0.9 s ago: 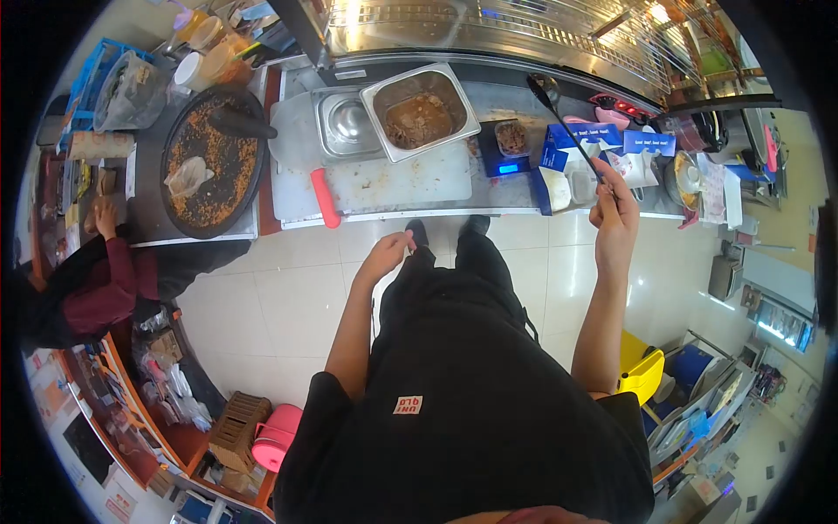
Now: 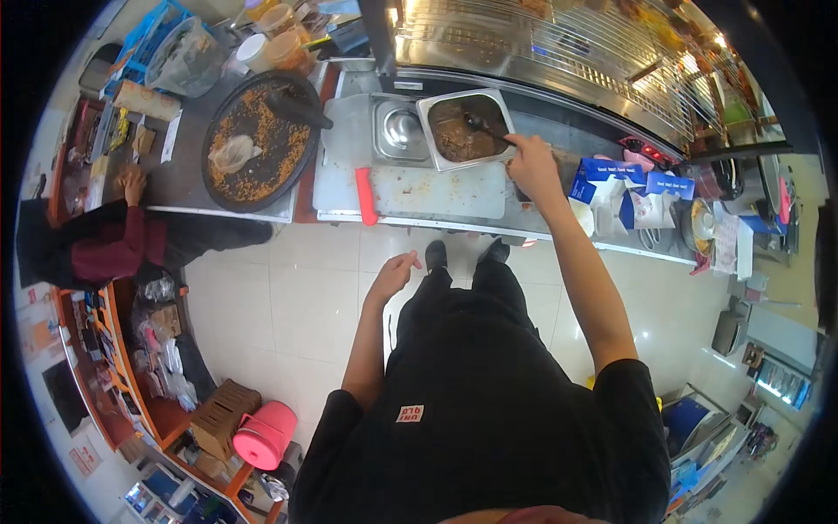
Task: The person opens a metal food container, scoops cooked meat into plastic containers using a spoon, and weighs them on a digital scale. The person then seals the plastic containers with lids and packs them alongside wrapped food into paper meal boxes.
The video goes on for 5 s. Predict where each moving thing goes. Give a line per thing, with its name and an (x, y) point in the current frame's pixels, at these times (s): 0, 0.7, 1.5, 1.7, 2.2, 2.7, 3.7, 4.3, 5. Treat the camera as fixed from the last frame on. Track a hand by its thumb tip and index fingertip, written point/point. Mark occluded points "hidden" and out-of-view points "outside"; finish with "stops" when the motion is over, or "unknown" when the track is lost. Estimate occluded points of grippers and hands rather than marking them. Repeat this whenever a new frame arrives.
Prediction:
clear plastic lid: hidden hidden (574, 208) (575, 207) (547, 152) (524, 128) (538, 138) (538, 169) (546, 171)
left hand: (414, 254)/(418, 271) (513, 200)/(507, 188) (572, 222)/(545, 187) (561, 204)/(541, 186) (532, 183)/(524, 181) (535, 176)/(525, 175) (530, 187)/(526, 190) (534, 178)/(520, 173) (537, 177)/(527, 169)
right hand: (516, 153)/(510, 137) (632, 175)/(628, 166) (575, 235)/(571, 191) (572, 220)/(578, 190) (569, 148)/(569, 144) (526, 136)/(525, 119) (553, 135)/(551, 132) (554, 168)/(546, 160) (555, 178)/(562, 164)

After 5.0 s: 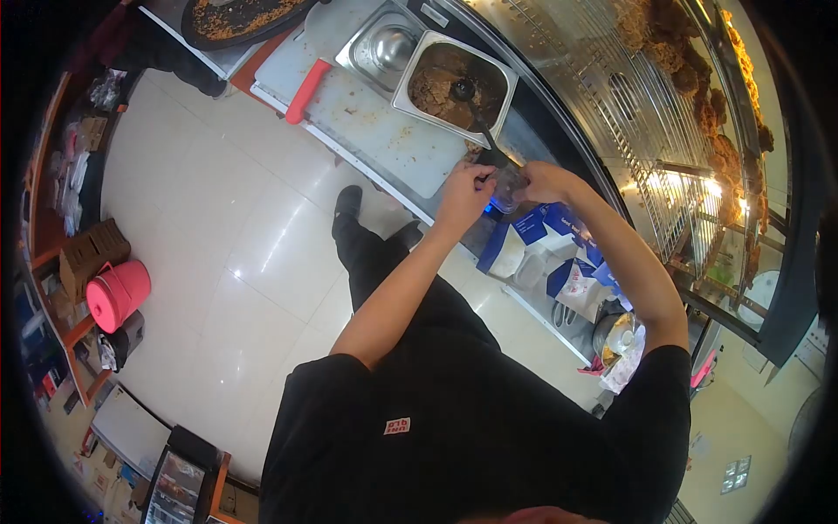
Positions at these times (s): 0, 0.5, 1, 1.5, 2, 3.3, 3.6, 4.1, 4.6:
small plastic container of meat: (508, 187) (507, 187) (531, 194) (567, 263) (601, 319) (608, 284) (608, 284) (608, 284) (595, 294)
clear plastic lid: (508, 183) (508, 184) (534, 192) (576, 264) (605, 319) (609, 284) (609, 284) (609, 284) (595, 293)
blue and white paper meal box: (524, 244) (524, 244) (524, 244) (524, 244) (500, 228) (486, 225) (486, 237) (455, 220) (470, 217)
left hand: (494, 183)/(490, 168) (489, 175)/(484, 167) (512, 191)/(509, 178) (563, 230)/(571, 222) (537, 285)/(540, 258) (504, 246)/(495, 235) (499, 250)/(502, 239) (493, 244)/(491, 224) (506, 257)/(501, 220)
right hand: (512, 197)/(529, 190) (511, 181)/(514, 176) (544, 186)/(551, 180) (592, 257)/(588, 243) (602, 323)/(612, 320) (552, 279)/(556, 278) (555, 286)/(557, 282) (601, 306)/(599, 314) (588, 313)/(587, 308)

